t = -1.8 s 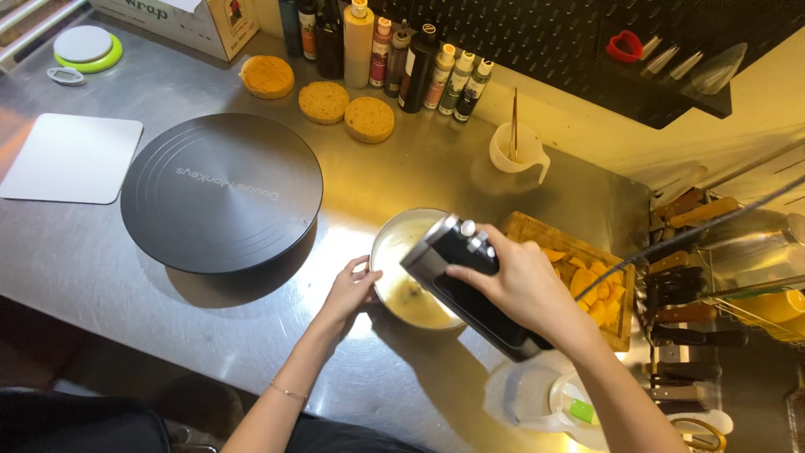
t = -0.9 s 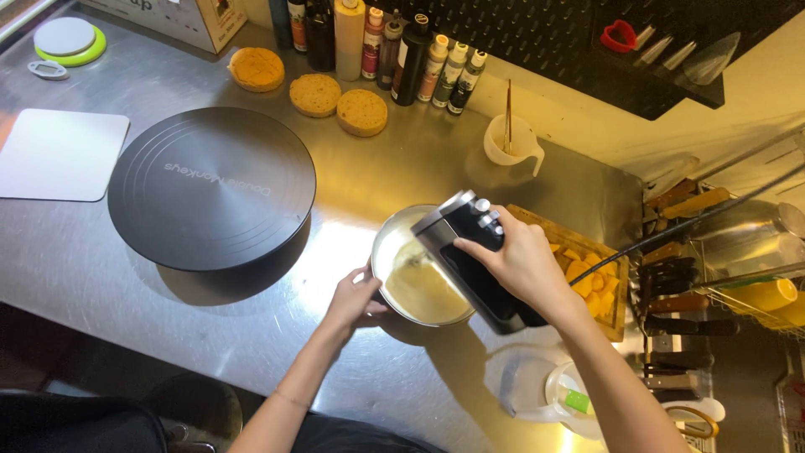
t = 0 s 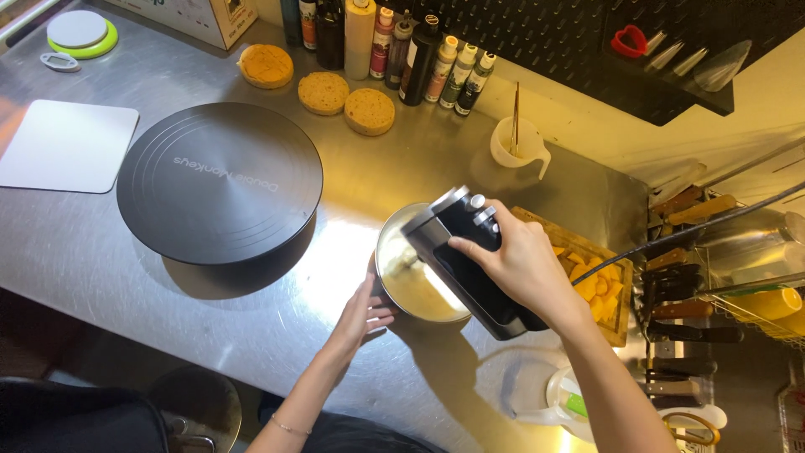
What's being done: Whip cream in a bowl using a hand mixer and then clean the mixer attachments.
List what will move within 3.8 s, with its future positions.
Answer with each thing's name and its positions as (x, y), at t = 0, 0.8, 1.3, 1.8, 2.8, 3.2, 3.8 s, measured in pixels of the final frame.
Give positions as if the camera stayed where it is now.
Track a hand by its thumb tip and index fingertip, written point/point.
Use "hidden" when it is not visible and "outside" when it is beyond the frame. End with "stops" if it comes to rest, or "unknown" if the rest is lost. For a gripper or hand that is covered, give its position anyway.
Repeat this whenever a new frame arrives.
black and silver hand mixer: (474, 263) (484, 260) (500, 267) (497, 284) (498, 276) (492, 269) (503, 275)
left hand: (367, 277)/(370, 278) (370, 275)/(377, 280) (403, 302)/(375, 288) (389, 294)/(377, 271) (394, 296)/(378, 281) (406, 310)/(392, 291) (382, 266)/(370, 256)
right hand: (453, 242)/(474, 208) (469, 233)/(489, 214) (485, 241)/(511, 221) (472, 264)/(492, 230) (474, 253)/(492, 225) (473, 247)/(498, 219) (476, 247)/(501, 229)

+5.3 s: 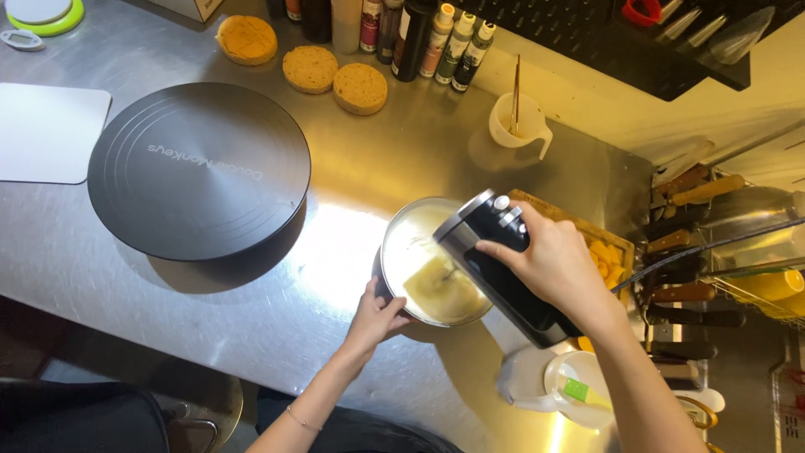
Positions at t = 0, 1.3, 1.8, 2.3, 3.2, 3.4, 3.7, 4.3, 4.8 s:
black and silver hand mixer: (507, 268) (527, 270) (501, 295) (504, 280) (504, 273) (495, 266) (497, 276) (496, 264) (516, 303)
left hand: (401, 297)/(375, 277) (401, 308)/(376, 275) (389, 291)/(376, 257) (384, 250)/(383, 230) (408, 315)/(381, 300) (407, 314)/(382, 300) (392, 300)/(376, 285) (409, 313)/(378, 296) (384, 280)/(366, 261)
right hand: (480, 244)/(506, 205) (507, 247)/(537, 209) (478, 283)/(490, 239) (480, 264)/(502, 225) (486, 247)/(514, 222) (478, 239)/(506, 213) (477, 250)/(506, 223) (477, 235)/(509, 210) (491, 278)/(520, 254)

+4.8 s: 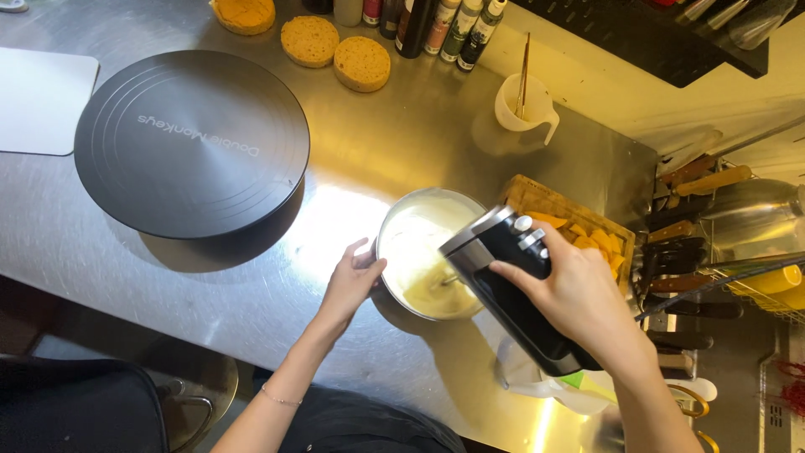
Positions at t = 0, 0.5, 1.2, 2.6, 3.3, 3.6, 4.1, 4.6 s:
black and silver hand mixer: (518, 289) (491, 264) (515, 268) (500, 259) (499, 269) (483, 228) (490, 267) (500, 262)
metal mixing bowl of cream: (435, 254) (435, 254) (440, 256) (423, 254) stops
left hand: (385, 263)/(366, 242) (406, 292)/(372, 283) (407, 296)/(381, 271) (388, 290)/(361, 277) (392, 288)/(360, 277) (376, 273)/(358, 262) (347, 246)/(357, 243) (374, 274)/(360, 274)
right hand: (494, 263)/(525, 239) (473, 244)/(497, 214) (493, 241)/(521, 218) (477, 235)/(501, 214) (474, 245)/(498, 220) (465, 195)/(495, 176) (464, 245)/(490, 208) (474, 240)/(497, 212)

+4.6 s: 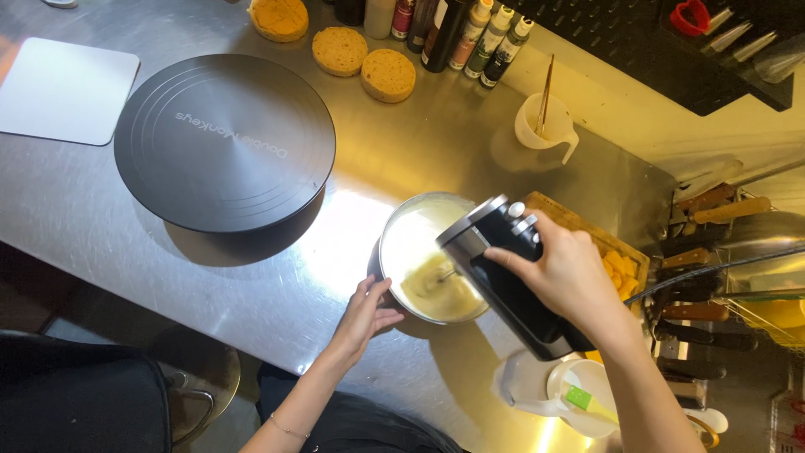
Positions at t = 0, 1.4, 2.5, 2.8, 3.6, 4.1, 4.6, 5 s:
black and silver hand mixer: (514, 277) (502, 292) (500, 267) (522, 272) (508, 263) (506, 270) (511, 262) (490, 282)
metal mixing bowl of cream: (436, 258) (430, 262) (436, 256) (441, 260) (444, 264) (441, 261) (449, 269) (424, 255)
left hand: (386, 279)/(372, 279) (377, 274)/(367, 265) (390, 281)/(374, 279) (387, 280)/(378, 277) (387, 279)/(380, 288) (398, 289)/(376, 275) (401, 287)/(392, 287) (347, 244)/(355, 232)
right hand: (490, 253)/(514, 227) (477, 270)/(503, 238) (485, 245)/(511, 216) (502, 243)/(528, 216) (491, 237)/(522, 206) (492, 250)/(518, 223) (502, 228)/(530, 209) (467, 261)/(489, 225)

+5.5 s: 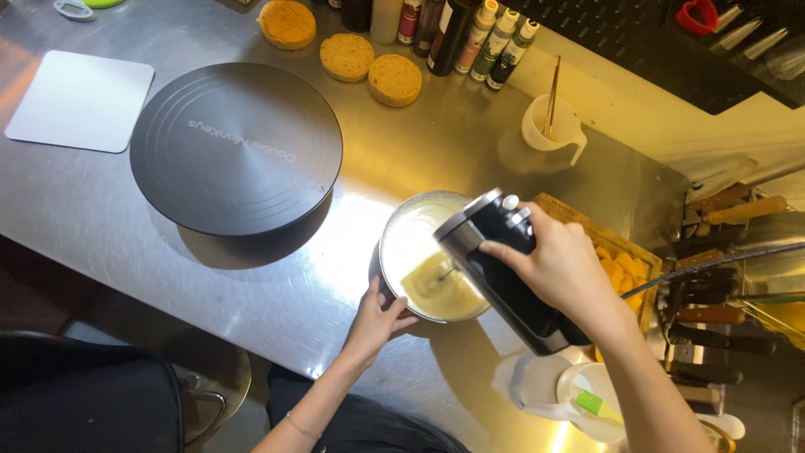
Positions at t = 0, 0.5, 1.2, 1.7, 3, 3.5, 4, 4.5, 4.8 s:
black and silver hand mixer: (511, 271) (512, 258) (516, 259) (506, 288) (485, 260) (501, 277) (504, 268) (514, 289) (518, 259)
left hand: (404, 298)/(385, 267) (401, 292)/(377, 267) (398, 292)/(378, 263) (384, 260)/(377, 235) (397, 294)/(378, 270) (393, 288)/(381, 265) (384, 238)/(374, 224) (410, 310)/(385, 297) (406, 309)/(377, 286)
right hand: (484, 245)/(511, 217) (491, 229)/(522, 204) (499, 227)/(530, 206) (480, 267)/(501, 235) (470, 241)/(490, 207) (484, 255)/(507, 221) (489, 246)/(516, 216) (490, 267)/(519, 237) (506, 230)/(538, 206)

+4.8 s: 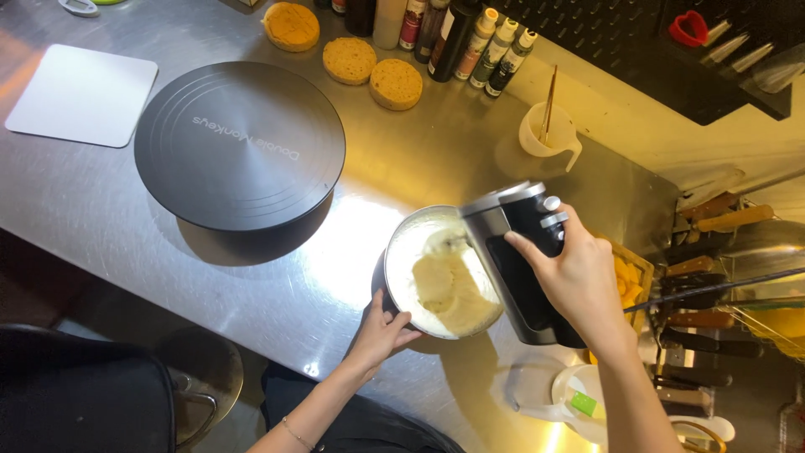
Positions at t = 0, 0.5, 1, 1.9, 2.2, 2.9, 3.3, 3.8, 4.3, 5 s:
black and silver hand mixer: (522, 263) (520, 293) (520, 281) (517, 259) (496, 279) (524, 287) (508, 275) (516, 260) (518, 291) (514, 281)
left hand: (407, 312)/(378, 288) (385, 279)/(380, 261) (406, 310)/(378, 290) (391, 281)/(379, 271) (375, 257)/(385, 255) (412, 311)/(383, 294) (409, 304)/(384, 284) (401, 292)/(386, 271) (386, 247)/(380, 231) (402, 299)/(380, 275)
right hand: (511, 234)/(542, 211) (496, 269)/(523, 236) (499, 255)/(522, 228) (507, 230)/(534, 208) (476, 260)/(494, 236) (505, 262)/(532, 234) (493, 258)/(518, 230) (511, 231)/(538, 218) (500, 272)/(520, 242) (496, 258)/(517, 233)

